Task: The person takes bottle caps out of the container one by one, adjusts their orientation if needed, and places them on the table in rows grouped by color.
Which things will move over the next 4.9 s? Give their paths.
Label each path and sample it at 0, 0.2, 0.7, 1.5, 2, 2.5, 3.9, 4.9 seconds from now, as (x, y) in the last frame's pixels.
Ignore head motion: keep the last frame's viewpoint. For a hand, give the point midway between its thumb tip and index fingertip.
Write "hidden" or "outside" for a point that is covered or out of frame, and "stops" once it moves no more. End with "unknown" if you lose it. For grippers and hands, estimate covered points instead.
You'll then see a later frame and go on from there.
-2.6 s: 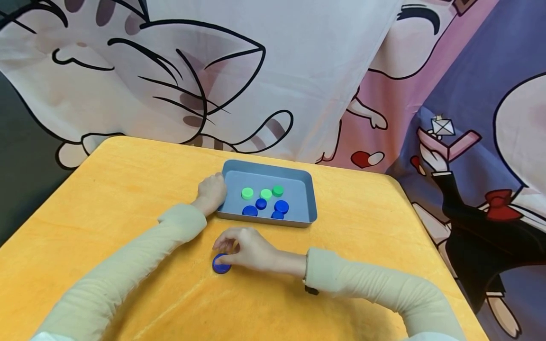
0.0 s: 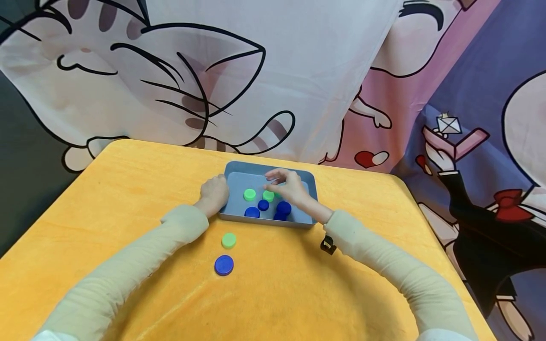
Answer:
dark green bottle cap: (280, 192) (280, 192) (280, 192) (280, 192) (280, 192) (280, 191) (279, 195) (270, 205)
right hand: (263, 182) (267, 180) (277, 178) (278, 189) (275, 192) (276, 192) (273, 197) (263, 208)

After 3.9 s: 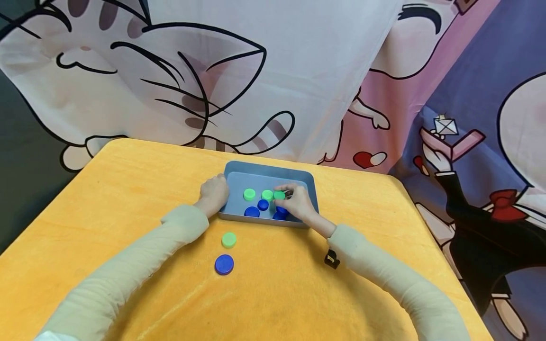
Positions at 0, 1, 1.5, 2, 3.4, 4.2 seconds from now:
dark green bottle cap: (279, 195) (270, 204) (261, 212) (254, 222) (247, 241) (247, 241)
right hand: (273, 197) (263, 208) (254, 215) (245, 226) (240, 245) (239, 246)

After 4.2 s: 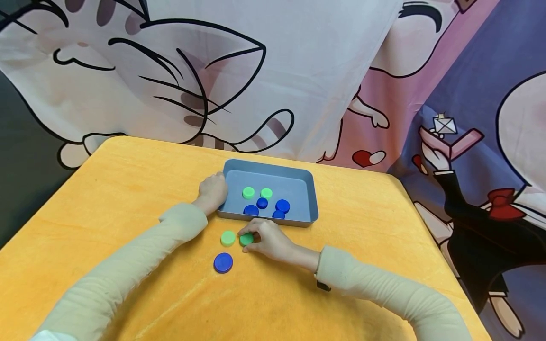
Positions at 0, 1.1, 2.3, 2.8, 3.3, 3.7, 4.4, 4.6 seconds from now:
right hand: (238, 244) (237, 245) (249, 221) (259, 211) (271, 203) (277, 200) stops

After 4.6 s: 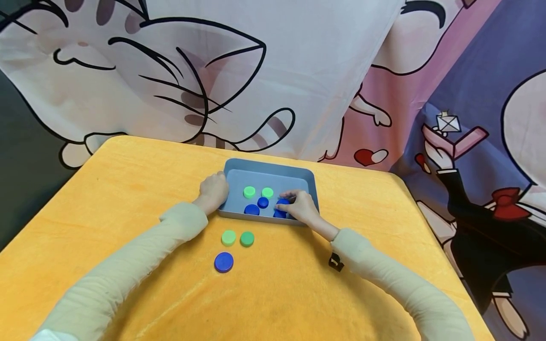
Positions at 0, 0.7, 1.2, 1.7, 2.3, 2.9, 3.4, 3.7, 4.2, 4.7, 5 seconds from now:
blue bottle cap: (283, 204) (283, 203) (283, 202) (282, 203) (282, 200) (283, 198) (277, 205) (273, 214) (263, 230) (252, 247) (249, 255)
right hand: (277, 202) (277, 202) (277, 202) (277, 201) (277, 200) (277, 197) (271, 207) (266, 215) (255, 232) (244, 250) (240, 258)

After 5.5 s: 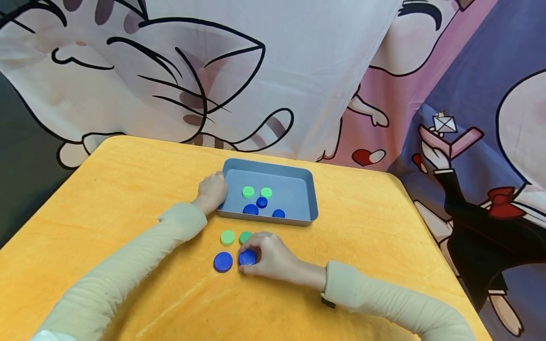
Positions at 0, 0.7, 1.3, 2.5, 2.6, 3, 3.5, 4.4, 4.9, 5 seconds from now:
right hand: (237, 263) (236, 265) (239, 256) (249, 219) (250, 216) (253, 206) (260, 190) (266, 186) (264, 191) (263, 191)

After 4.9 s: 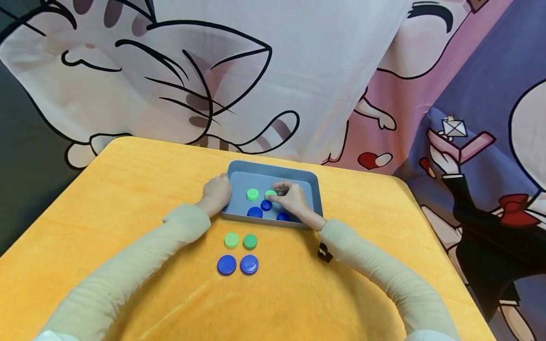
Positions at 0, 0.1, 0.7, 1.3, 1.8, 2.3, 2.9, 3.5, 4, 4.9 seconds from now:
light green bottle cap: (270, 194) (270, 194) (270, 194) (272, 193) (274, 192) (277, 199) (273, 213) (273, 227) (271, 239) (267, 245)
right hand: (268, 193) (268, 193) (267, 194) (268, 192) (270, 193) (273, 199) (269, 214) (268, 228) (265, 241) (262, 246)

